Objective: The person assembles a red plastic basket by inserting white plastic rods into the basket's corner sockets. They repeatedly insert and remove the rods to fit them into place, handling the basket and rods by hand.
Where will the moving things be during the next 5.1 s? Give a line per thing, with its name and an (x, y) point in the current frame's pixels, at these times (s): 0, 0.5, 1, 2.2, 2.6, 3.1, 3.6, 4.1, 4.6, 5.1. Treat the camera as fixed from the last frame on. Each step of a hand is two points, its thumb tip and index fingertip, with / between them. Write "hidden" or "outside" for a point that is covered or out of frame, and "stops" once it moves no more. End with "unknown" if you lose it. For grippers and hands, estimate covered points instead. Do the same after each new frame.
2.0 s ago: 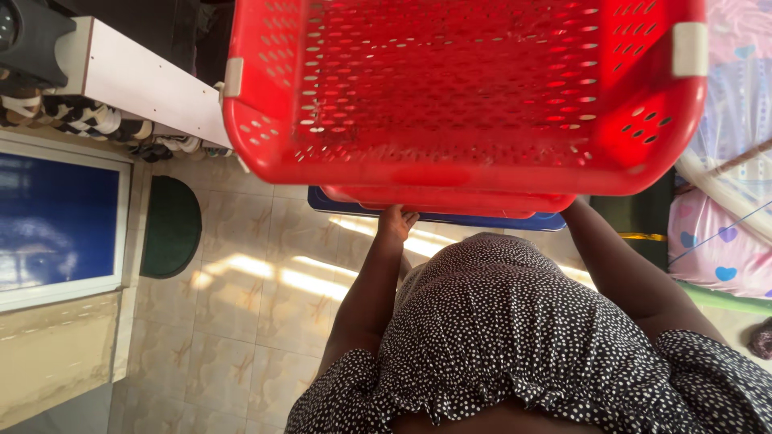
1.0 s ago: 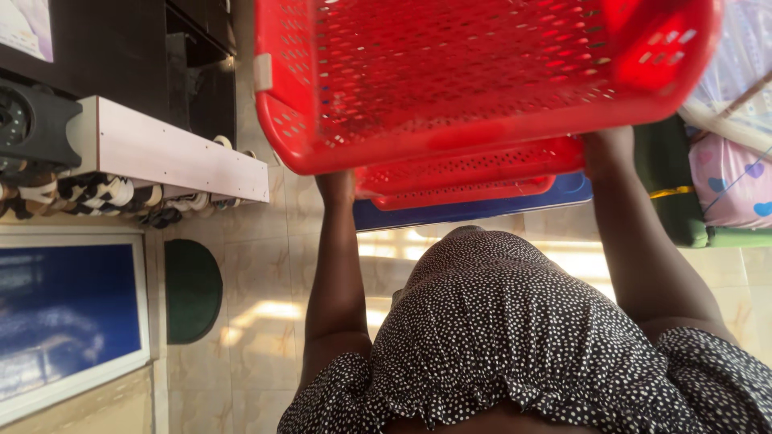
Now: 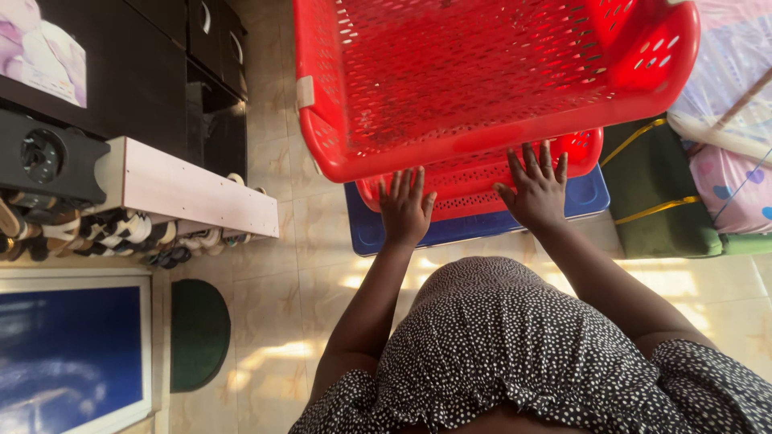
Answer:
red perforated plastic basket: (476, 60) (466, 46) (472, 59) stops
two-tier red basket rack: (476, 171) (472, 172) (476, 191) stops
left hand: (434, 193)/(418, 167) (440, 205)/(428, 169) (447, 214)/(423, 170) (441, 214)/(418, 176) (474, 182)/(465, 151) (456, 151)/(436, 103) (457, 163)/(438, 116) (447, 182)/(438, 153) (530, 199)/(522, 172) (577, 107)/(563, 90)
right hand: (496, 184)/(513, 150) (497, 177)/(521, 138) (498, 196)/(517, 150) (501, 207)/(512, 165) (499, 162)/(514, 126) (494, 144)/(510, 88) (491, 154)/(510, 103) (486, 178)/(507, 124) (580, 167)/(617, 141) (542, 146)/(546, 106)

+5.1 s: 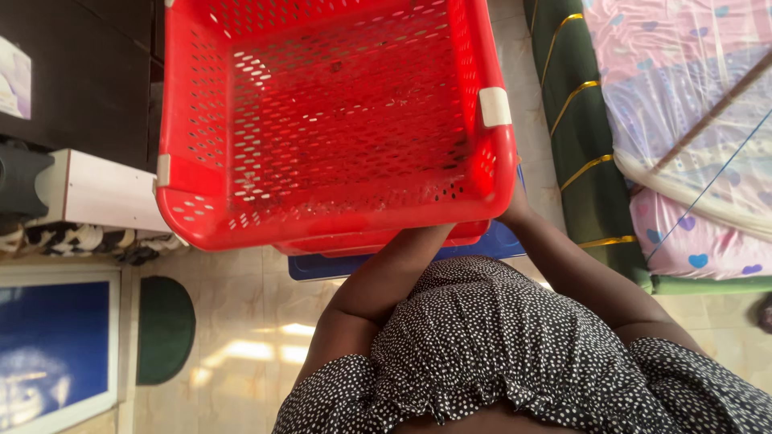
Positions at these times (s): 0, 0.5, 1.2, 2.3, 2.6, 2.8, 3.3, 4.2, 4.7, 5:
left hand: (489, 144)/(483, 126) (416, 174)/(414, 138) (419, 141)/(427, 111) (463, 138)/(462, 121) (468, 136)/(462, 120) (469, 134)/(460, 119) (475, 135)/(466, 120) (408, 202)/(403, 190) (280, 208)/(267, 201) (295, 193)/(273, 167)
right hand: (463, 176)/(470, 138) (462, 167)/(456, 143) (460, 173)/(462, 139) (498, 142)/(459, 135) (489, 147)/(460, 135) (472, 158)/(461, 141) (453, 178)/(463, 143) (434, 207)/(432, 195) (336, 224)/(335, 206) (295, 198)/(298, 182)

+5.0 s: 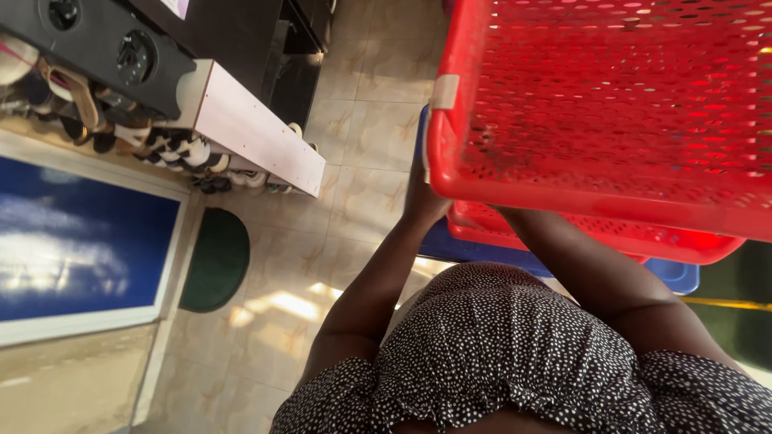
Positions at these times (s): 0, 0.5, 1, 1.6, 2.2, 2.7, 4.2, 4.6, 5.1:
red perforated plastic basket: (615, 90) (615, 90) (615, 90) (615, 90) (627, 119) (620, 133) (609, 129) (602, 122) (620, 108)
two-tier red basket rack: (591, 235) (591, 235) (591, 235) (591, 235) (542, 241) (540, 245) (545, 242) (538, 241) (509, 231)
left hand: (465, 175)/(448, 143) (475, 169)/(463, 139) (477, 172)/(466, 143) (474, 178)/(464, 149) (440, 131)/(450, 121) (457, 120)/(460, 101) (510, 236)/(522, 242) (570, 259)/(565, 236) (592, 266)/(591, 244)
right hand: (449, 178)/(452, 163) (423, 170)/(424, 154) (424, 164)/(426, 148) (463, 168)/(468, 152) (527, 232)/(572, 213) (558, 240)/(582, 240) (720, 129)/(713, 102) (671, 196)/(669, 182) (588, 256)/(591, 241)

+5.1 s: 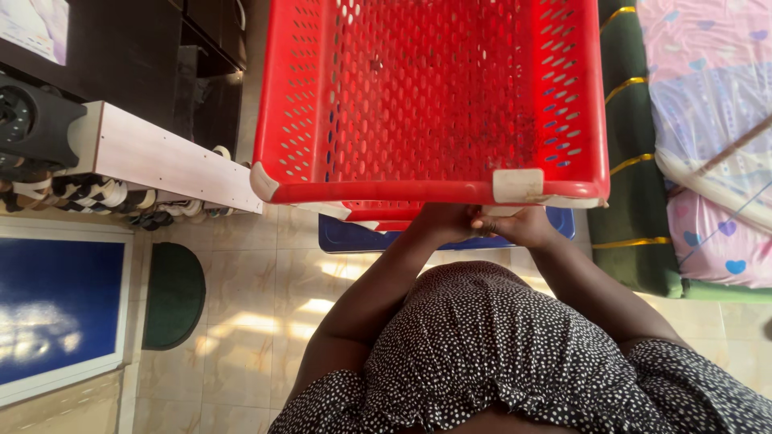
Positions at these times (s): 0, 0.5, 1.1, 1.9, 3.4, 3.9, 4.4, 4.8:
red perforated plastic basket: (432, 78) (432, 53) (440, 68) (464, 97) (629, 96) (633, 87) (634, 89) (566, 98)
two-tier red basket rack: (404, 212) (400, 195) (402, 196) (432, 139) (432, 139) (432, 139) (432, 139) (411, 144)
white plastic rod: (504, 211) (517, 186) (525, 185) (543, 222) (504, 208) (544, 244) (675, 217) (627, 182)
left hand: (489, 231)/(486, 211) (491, 232)/(482, 202) (478, 209)/(472, 192) (364, 225)/(300, 203) (392, 225)/(377, 216) (471, 233)/(454, 196) (408, 200)/(397, 207) (400, 206)/(418, 222)
right hand: (476, 223)/(478, 208) (483, 203)/(489, 190) (493, 195)/(506, 175) (460, 256)/(492, 228) (700, 180)/(702, 143) outside/(754, 104) (696, 140)/(661, 107) (614, 154)/(587, 132)

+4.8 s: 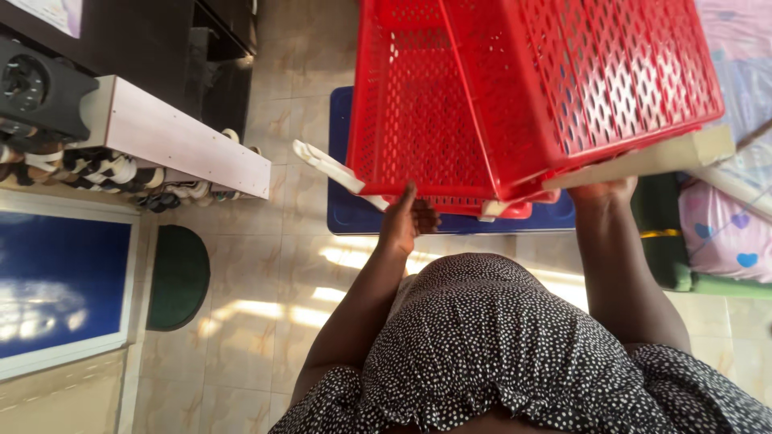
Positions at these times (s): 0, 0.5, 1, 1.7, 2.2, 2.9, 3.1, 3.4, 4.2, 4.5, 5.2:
red perforated plastic basket: (585, 72) (529, 77) (462, 81) (435, 80) (429, 83) (402, 57) (408, 65) (399, 75) (426, 56) (415, 42) (451, 79)
two-tier red basket rack: (422, 115) (390, 115) (343, 132) (317, 159) stops
white plastic rod: (645, 160) (607, 161) (547, 178) (519, 184) (518, 213) (547, 183) (550, 198) (541, 199) (544, 217) (593, 202) (518, 195)
left hand: (408, 184)/(426, 201) (388, 179)/(392, 172) (352, 194)/(362, 185) (359, 214)/(370, 213) (383, 180)/(399, 156) (396, 160)/(400, 137) (396, 162)/(401, 140) (394, 170)/(386, 146) (398, 162)/(386, 141) (388, 159)/(374, 135) (381, 153)/(374, 128)
right hand: (634, 131)/(605, 108) (592, 126)/(565, 109) (528, 111)/(496, 100) (505, 84)/(470, 76) (532, 137)/(496, 129) (520, 210)/(558, 148) (504, 187)/(541, 173) (500, 185)/(533, 175) (494, 203)/(529, 204) (554, 192)/(598, 168) (515, 162)/(522, 158)

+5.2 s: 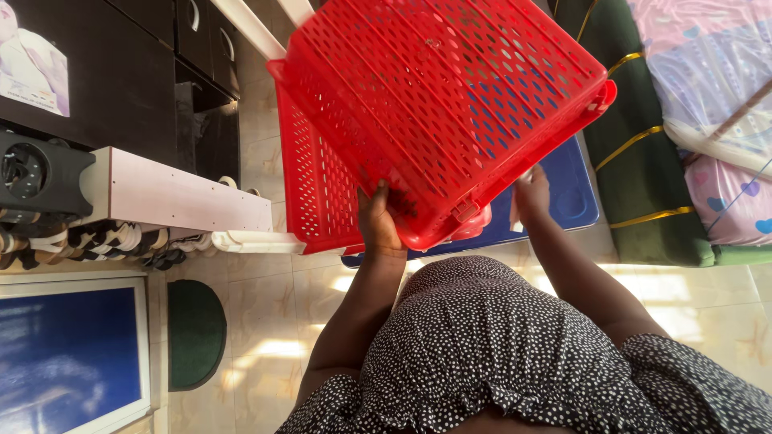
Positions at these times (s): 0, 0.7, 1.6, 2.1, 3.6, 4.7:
red perforated plastic basket: (440, 102) (400, 83) (588, 86) (644, 117) (447, 382) (461, 397)
white plastic rod: (521, 203) (514, 185) (500, 186) (493, 187) stops
white plastic rod: (296, 10) hidden hidden outside outside outside
left hand: (383, 181)/(373, 158) (368, 178)/(351, 157) (493, 223)/(486, 175) (526, 264)/(532, 229) (347, 404)/(360, 398) (359, 379)/(373, 380)
right hand: (513, 171)/(519, 166) (512, 189)/(531, 174) (629, 156)/(589, 112) (627, 187)/(595, 155) (495, 362)/(525, 341) outside

